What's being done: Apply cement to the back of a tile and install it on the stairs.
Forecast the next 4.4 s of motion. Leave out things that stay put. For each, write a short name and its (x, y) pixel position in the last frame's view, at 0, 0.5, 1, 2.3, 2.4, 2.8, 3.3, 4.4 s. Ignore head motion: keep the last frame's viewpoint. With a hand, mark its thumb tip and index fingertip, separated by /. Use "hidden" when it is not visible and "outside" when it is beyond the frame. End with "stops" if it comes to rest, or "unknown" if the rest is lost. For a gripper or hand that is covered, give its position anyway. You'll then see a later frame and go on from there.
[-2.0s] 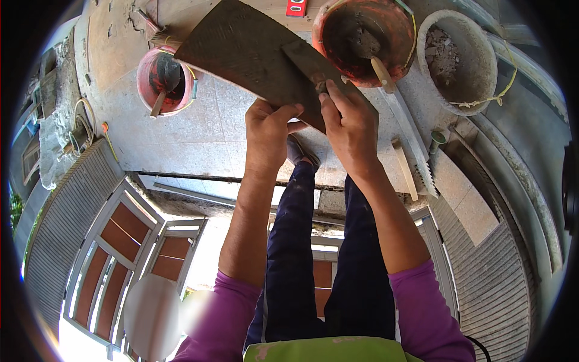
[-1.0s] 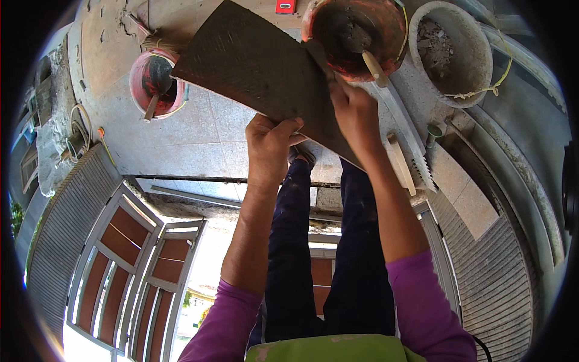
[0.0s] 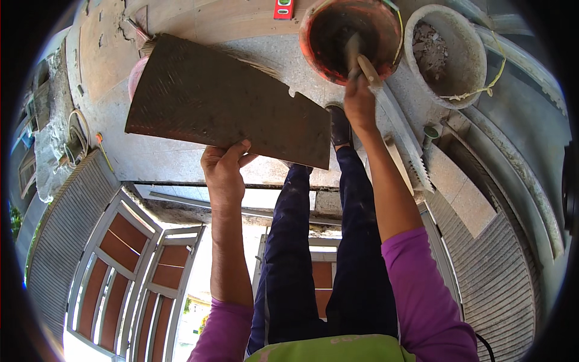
cement-coated notched tile: (231, 104) (231, 99) (241, 70) (217, 167) (217, 169) (229, 168) (205, 214) (152, 273)
putty knife with red and black handle: (353, 59) (332, 72) (290, 23) (353, 97) (341, 102) (371, 118) (369, 129) hidden
left hand: (245, 143)/(244, 130) (237, 143)/(237, 130) (247, 124)/(250, 107) (196, 200)/(195, 191) (196, 202)/(195, 193) (209, 203)/(209, 198) (210, 244)/(209, 246) (158, 289)/(157, 285)
right hand: (352, 82)/(355, 76) (348, 95)/(350, 81) (310, 23)/(312, 22) (351, 108)/(358, 97) (350, 123)/(357, 112) (382, 134)/(384, 122) (413, 181)/(414, 165) (304, 132)/(312, 125)

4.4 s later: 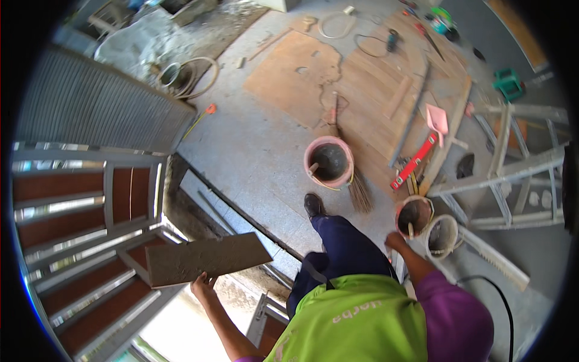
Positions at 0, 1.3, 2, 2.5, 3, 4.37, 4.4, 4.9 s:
cement-coated notched tile: (208, 259) (179, 99) (210, 45) (236, 15) outside (362, 9) (359, 9) (343, 41)
left hand: (202, 276)/(198, 271) (169, 109)/(169, 107) (199, 51)/(199, 50) (224, 15)/(225, 15) outside outside/(357, 2) outside/(356, 3) (337, 29)/(341, 34)
right hand: (383, 242)/(386, 241) (326, 126)/(330, 131) (331, 108)/(330, 110) (310, 112)/(310, 114) (330, 102)/(331, 103) (228, 89)/(227, 87) (223, 91)/(223, 89) (217, 135)/(217, 134)

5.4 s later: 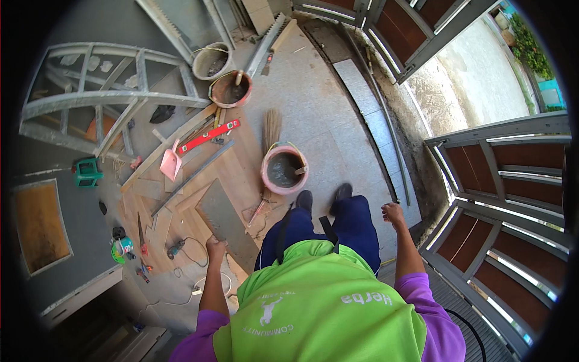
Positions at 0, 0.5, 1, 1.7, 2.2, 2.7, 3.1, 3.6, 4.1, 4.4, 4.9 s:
cement-coated notched tile: (227, 224) (240, 190) (262, 172) (266, 154) (284, 155) (344, 201) (389, 237) (389, 279) (353, 307) (318, 326) (277, 345)
pale wooden batten: (283, 36) (283, 36) (283, 36) (283, 36) (283, 30) (297, 28) (267, 72) (236, 177) (219, 258) (201, 269) (204, 301)
left hand: (226, 241)/(225, 236) (244, 212)/(241, 204) (269, 187)/(265, 183) (281, 145)/(278, 153) (298, 141)/(298, 147) (367, 187)/(365, 193) (403, 229)/(402, 234) (406, 276)/(404, 280) (364, 308)/(364, 309) (328, 328)/(331, 327) (281, 342)/(283, 343)
right hand: (383, 205)/(381, 207) (391, 153)/(390, 155) (367, 92)/(363, 91) (285, 48)/(292, 50) (288, 31)/(291, 34) (292, 27)/(296, 27) (271, 59)/(274, 53) (244, 162)/(245, 152) (219, 243)/(215, 233) (199, 258)/(194, 251) (191, 291)/(187, 289)

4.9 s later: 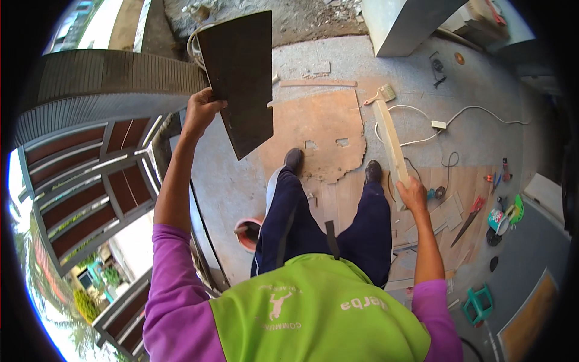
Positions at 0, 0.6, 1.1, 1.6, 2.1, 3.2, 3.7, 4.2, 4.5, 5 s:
cement-coated notched tile: (242, 81) (286, 140) (289, 156) (297, 155) (283, 158) (305, 138) (305, 135) (300, 136) (301, 138) (296, 140)
pale wooden batten: (391, 152) (332, 129) (312, 141) (312, 143) (308, 136) (321, 120) (321, 120) (321, 120) (321, 120) (316, 107)
left hand: (224, 104)/(226, 95) (273, 162)/(275, 155) (280, 173)/(280, 168) (283, 155)/(280, 150) (270, 161)/(268, 156) (289, 125)/(290, 123) (291, 120)/(291, 122) (287, 123)/(289, 124) (287, 124)/(287, 121) (282, 132)/(282, 129)
right hand: (397, 182)/(406, 183) (348, 150)/(355, 145) (314, 156)/(320, 150) (319, 138)/(312, 136) (309, 134)/(305, 132) (318, 153)/(316, 152) (315, 152)/(312, 151) (315, 152)/(312, 152) (322, 117)/(325, 118) (315, 100)/(309, 96)

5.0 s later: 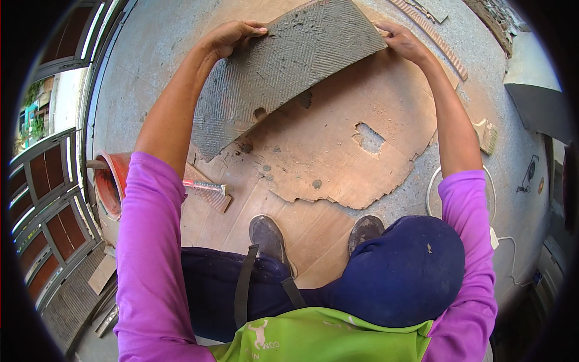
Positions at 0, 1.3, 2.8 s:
cement-coated notched tile: (279, 68) (281, 80) (279, 69)
left hand: (266, 31)/(271, 30) (279, 38)/(283, 36) (255, 42)/(258, 47)
right hand: (377, 34)/(371, 22) (426, 112)/(428, 96) (429, 221)/(426, 220)

